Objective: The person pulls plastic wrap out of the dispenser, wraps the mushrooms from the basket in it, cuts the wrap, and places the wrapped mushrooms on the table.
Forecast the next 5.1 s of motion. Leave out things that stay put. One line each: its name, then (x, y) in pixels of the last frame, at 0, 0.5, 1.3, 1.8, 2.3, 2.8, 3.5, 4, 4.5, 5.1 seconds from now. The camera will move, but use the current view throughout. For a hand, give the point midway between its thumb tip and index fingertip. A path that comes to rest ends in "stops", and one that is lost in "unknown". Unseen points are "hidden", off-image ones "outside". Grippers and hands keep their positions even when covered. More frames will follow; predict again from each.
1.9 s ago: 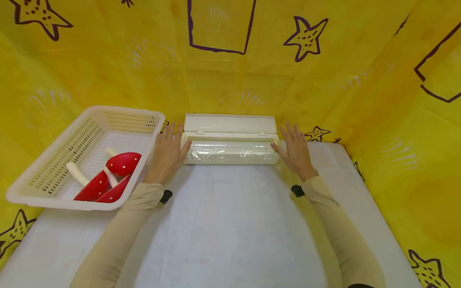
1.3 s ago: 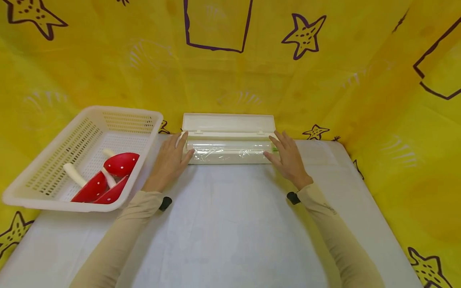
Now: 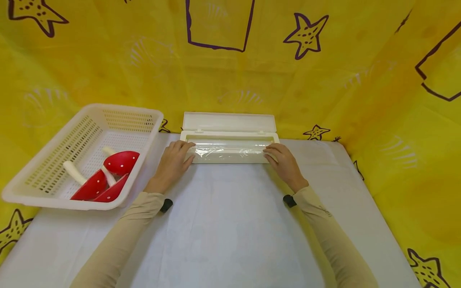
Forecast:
clear plastic wrap: (230, 152) (230, 149) (230, 147) (230, 146) (230, 145) (230, 144) (230, 141) (230, 140) stops
left hand: (190, 151) (190, 150) (189, 144) (189, 141) (189, 139) (188, 137) (188, 133) (188, 129) (188, 127) (188, 124)
right hand: (262, 154) (264, 151) (265, 146) (266, 142) (268, 141) (268, 139) (269, 134) (269, 132) (270, 129) (271, 126)

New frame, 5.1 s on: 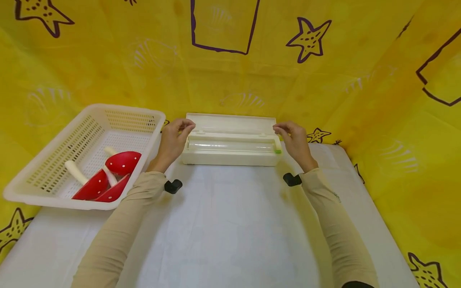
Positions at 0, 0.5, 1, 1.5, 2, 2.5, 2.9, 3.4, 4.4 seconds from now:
clear plastic wrap: (233, 139) (233, 137) (233, 136) (233, 134) (234, 131) (234, 129) (234, 128) (234, 126) (235, 124)
left hand: (190, 125) (190, 122) (188, 117) (186, 111) (186, 104) (185, 100) (185, 97) (184, 94) (183, 87)
right hand: (273, 128) (275, 124) (278, 119) (281, 114) (284, 108) (287, 103) (288, 100) (290, 97) (292, 91)

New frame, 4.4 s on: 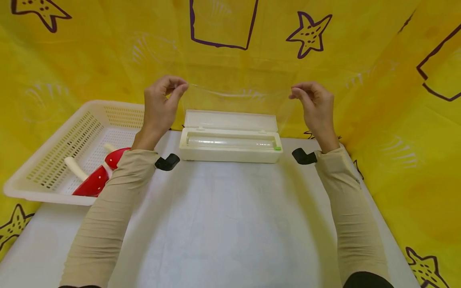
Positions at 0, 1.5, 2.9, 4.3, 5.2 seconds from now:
clear plastic wrap: (235, 120) (235, 124) (235, 162) (231, 185) (231, 188)
left hand: (183, 83) (180, 86) (173, 183) (181, 227) (183, 229)
right hand: (292, 87) (298, 93) (301, 179) (277, 221) (274, 227)

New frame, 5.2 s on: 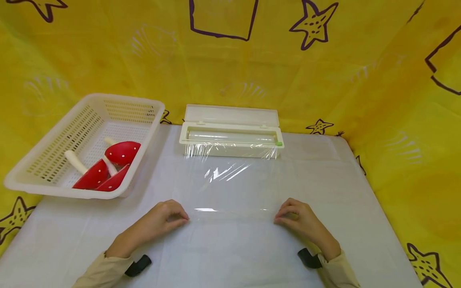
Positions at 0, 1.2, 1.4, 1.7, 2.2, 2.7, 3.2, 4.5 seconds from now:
left hand: (183, 224) (180, 229) (179, 225) (177, 223) (177, 224) (175, 226) (162, 209) (108, 169)

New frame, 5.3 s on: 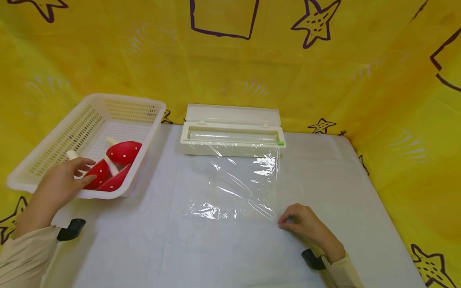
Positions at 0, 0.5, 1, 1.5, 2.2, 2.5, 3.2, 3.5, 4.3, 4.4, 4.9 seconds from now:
clear plastic wrap: (232, 183) (232, 183) (232, 183) (232, 183) (232, 183) (232, 183) (232, 183) (233, 184) (236, 192) stops
red spotted toy mushroom: (92, 174) (93, 170) (94, 161) (102, 153) (142, 147) (163, 148) (203, 161) (217, 166) (233, 174) (234, 175) (237, 176)
left hand: (89, 174) (87, 172) (86, 164) (92, 156) (134, 154) (156, 156) (201, 168) (217, 171) (239, 174) (240, 175) (245, 175)

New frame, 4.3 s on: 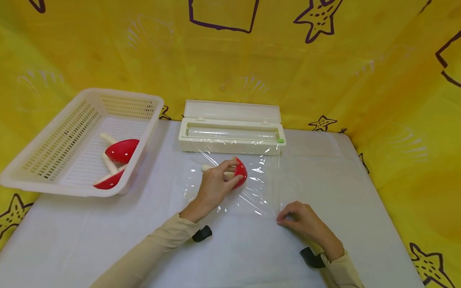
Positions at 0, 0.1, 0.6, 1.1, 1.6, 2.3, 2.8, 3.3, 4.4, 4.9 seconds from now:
clear plastic wrap: (235, 190) (235, 191) (237, 192) (236, 192) (232, 185) (232, 184) (233, 181) (234, 172) (233, 161) (234, 160)
red spotted toy mushroom: (233, 173) (233, 174) (236, 174) (239, 173) (236, 173) (236, 173) (236, 173) (236, 173) (238, 163) (238, 163)
left hand: (238, 172) (240, 173) (244, 173) (242, 173) (227, 179) (199, 201) (189, 207) (190, 189) (198, 157) (201, 151)
right hand: (277, 224) (277, 224) (275, 222) (274, 222) (274, 222) (277, 218) (277, 213) (278, 199) (274, 157) (268, 153)

